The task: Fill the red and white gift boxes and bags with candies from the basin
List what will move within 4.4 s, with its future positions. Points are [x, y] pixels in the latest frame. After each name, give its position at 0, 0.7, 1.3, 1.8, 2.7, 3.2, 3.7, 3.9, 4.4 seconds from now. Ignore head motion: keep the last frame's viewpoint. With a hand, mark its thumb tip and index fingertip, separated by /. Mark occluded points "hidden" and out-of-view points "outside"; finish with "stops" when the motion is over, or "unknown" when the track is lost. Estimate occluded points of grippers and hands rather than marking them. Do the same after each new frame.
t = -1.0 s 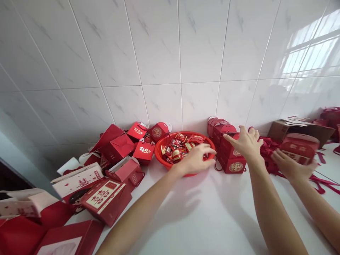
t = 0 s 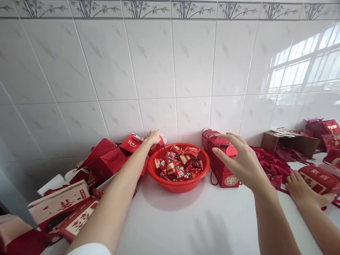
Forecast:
open red gift box with cord handle: [156, 142] [191, 146] [181, 230] [180, 229] [179, 235] stops
small red box with floral pattern: [100, 151] [100, 151] [100, 151] [100, 151] [100, 151] [106, 147] [112, 144] [132, 136] [164, 145]
left hand: [160, 141]/[162, 133] [176, 127]/[184, 127] [169, 202]/[176, 215] [159, 207]/[165, 216] [111, 139]/[92, 133] unknown
right hand: [214, 147]/[216, 137] [197, 157]/[206, 131] unknown

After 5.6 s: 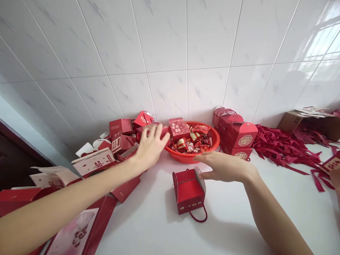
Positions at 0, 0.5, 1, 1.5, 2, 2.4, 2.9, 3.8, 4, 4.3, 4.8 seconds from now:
open red gift box with cord handle: [189, 190] [189, 190] [189, 190] [207, 179] [207, 177] [199, 183] [201, 187] [198, 179] stops
closed red gift box with gold lettering: [158, 135] [157, 155] [158, 181] [165, 177] stops
left hand: [157, 148]/[168, 137] [158, 179]/[166, 168] [183, 184]/[180, 185] [190, 176]/[195, 179] [194, 175]/[197, 169] [187, 187]/[191, 164] [190, 188]/[190, 168] [185, 156]/[184, 154] [192, 154]/[182, 150] [197, 141]/[185, 144] [185, 144]/[178, 148]
right hand: [200, 174]/[196, 169] [200, 179]/[200, 176] [206, 173]/[200, 173] [217, 160]/[212, 161] [213, 168]/[209, 161] [204, 179]/[205, 176] [205, 175]/[201, 172] [196, 149]/[196, 149] [195, 152]/[195, 148] [192, 150]/[194, 147] [190, 145]/[199, 149]

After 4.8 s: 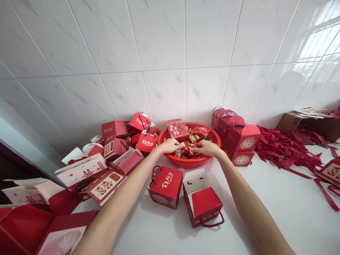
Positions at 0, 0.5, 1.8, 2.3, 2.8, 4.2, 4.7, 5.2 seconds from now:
handful of red candy packets: [195, 147] [194, 145] [203, 134] [201, 134] [200, 134] [201, 135] [202, 133] [199, 135]
left hand: [184, 147]/[178, 152] [181, 161]/[185, 159] [185, 142]/[185, 146] [177, 151]/[177, 148] [179, 157]/[181, 155] [180, 156]/[181, 156] [189, 140]/[190, 139] [186, 137]/[188, 133]
right hand: [190, 149]/[200, 153] [192, 146]/[198, 149] [196, 132]/[196, 133] [196, 134]/[194, 133] [196, 134]/[194, 134] [197, 134]/[194, 133] [197, 133]/[195, 132] [194, 137]/[191, 135]

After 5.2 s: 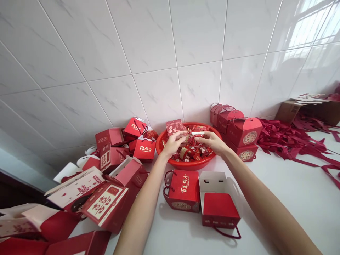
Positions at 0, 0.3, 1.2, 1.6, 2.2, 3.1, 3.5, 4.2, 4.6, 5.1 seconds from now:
small red box with floral pattern: [176, 129] [176, 129] [176, 129] [176, 129] [176, 129] [176, 129] [176, 129] [182, 142] [182, 142] [177, 143]
handful of red candy packets: [199, 135] [200, 134] [200, 135] [200, 134] [202, 133] [202, 133] [203, 132] [201, 133] [202, 134] [211, 125]
left hand: [185, 139]/[188, 134] [186, 145]/[186, 149] [188, 158]/[194, 149] [190, 153]/[195, 142] [185, 145]/[190, 140] [191, 158]/[195, 154] [190, 138]/[191, 137] [192, 135]/[183, 133] [190, 134]/[185, 126] [186, 129]/[186, 128]
right hand: [194, 138]/[191, 136] [195, 136]/[193, 134] [195, 137]/[192, 135] [195, 136]/[193, 134] [197, 133]/[195, 133] [197, 133]/[195, 131] [202, 128]/[201, 128] [200, 131]/[198, 130] [199, 133]/[197, 131] [210, 122]/[209, 122]

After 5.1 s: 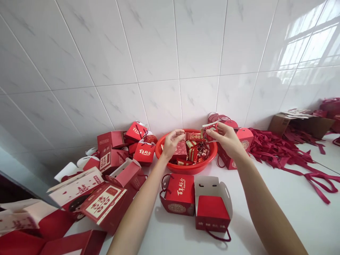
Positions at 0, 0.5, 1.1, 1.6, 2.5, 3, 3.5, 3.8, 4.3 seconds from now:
open red gift box with cord handle: [212, 205] [214, 207] [212, 203] [205, 204] [201, 197] [202, 198] [201, 197] [202, 196] [202, 192]
handful of red candy packets: [207, 132] [229, 135] [220, 146] [217, 159] [213, 168] [208, 173] [206, 175] [203, 189] [203, 189]
left hand: [185, 134]/[184, 133] [215, 205]/[210, 203] [204, 211]/[201, 205] [215, 196]/[194, 205] [203, 215]/[203, 178] [203, 215]/[199, 182] [202, 214]/[207, 174] [203, 215]/[207, 171] [190, 155]/[192, 156]
right hand: [205, 129]/[205, 130] [227, 136]/[231, 139] [217, 150]/[217, 150] [211, 161]/[216, 163] [208, 174]/[218, 175] [201, 177]/[211, 176] [199, 181]/[204, 182] [201, 174]/[198, 172] [216, 158]/[213, 155]

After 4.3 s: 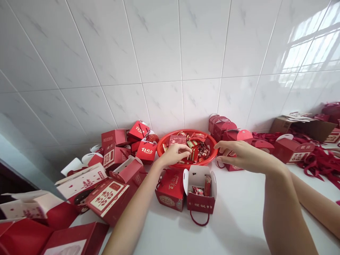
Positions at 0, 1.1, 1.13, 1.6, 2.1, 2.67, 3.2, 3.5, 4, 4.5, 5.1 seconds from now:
small red wrapped candy: hidden hidden hidden hidden hidden hidden [195, 143] [196, 142] [202, 163] [198, 191] [198, 191]
left hand: [191, 155]/[193, 156] [195, 159]/[199, 160] [194, 160]/[199, 160] [194, 163]/[203, 157] [198, 161]/[198, 158] [199, 163]/[198, 162] [194, 146]/[195, 143] [199, 147]/[200, 141] [201, 171]/[205, 164] [196, 180]/[201, 174] [203, 209]/[204, 178]
right hand: [217, 158]/[214, 155] [215, 158]/[213, 157] [215, 158]/[213, 158] [214, 160]/[210, 157] [214, 161]/[210, 158] [212, 163]/[210, 161] [213, 162]/[210, 158] [215, 162]/[211, 157] [212, 163]/[212, 162] [210, 170]/[202, 166] [211, 182]/[204, 166]

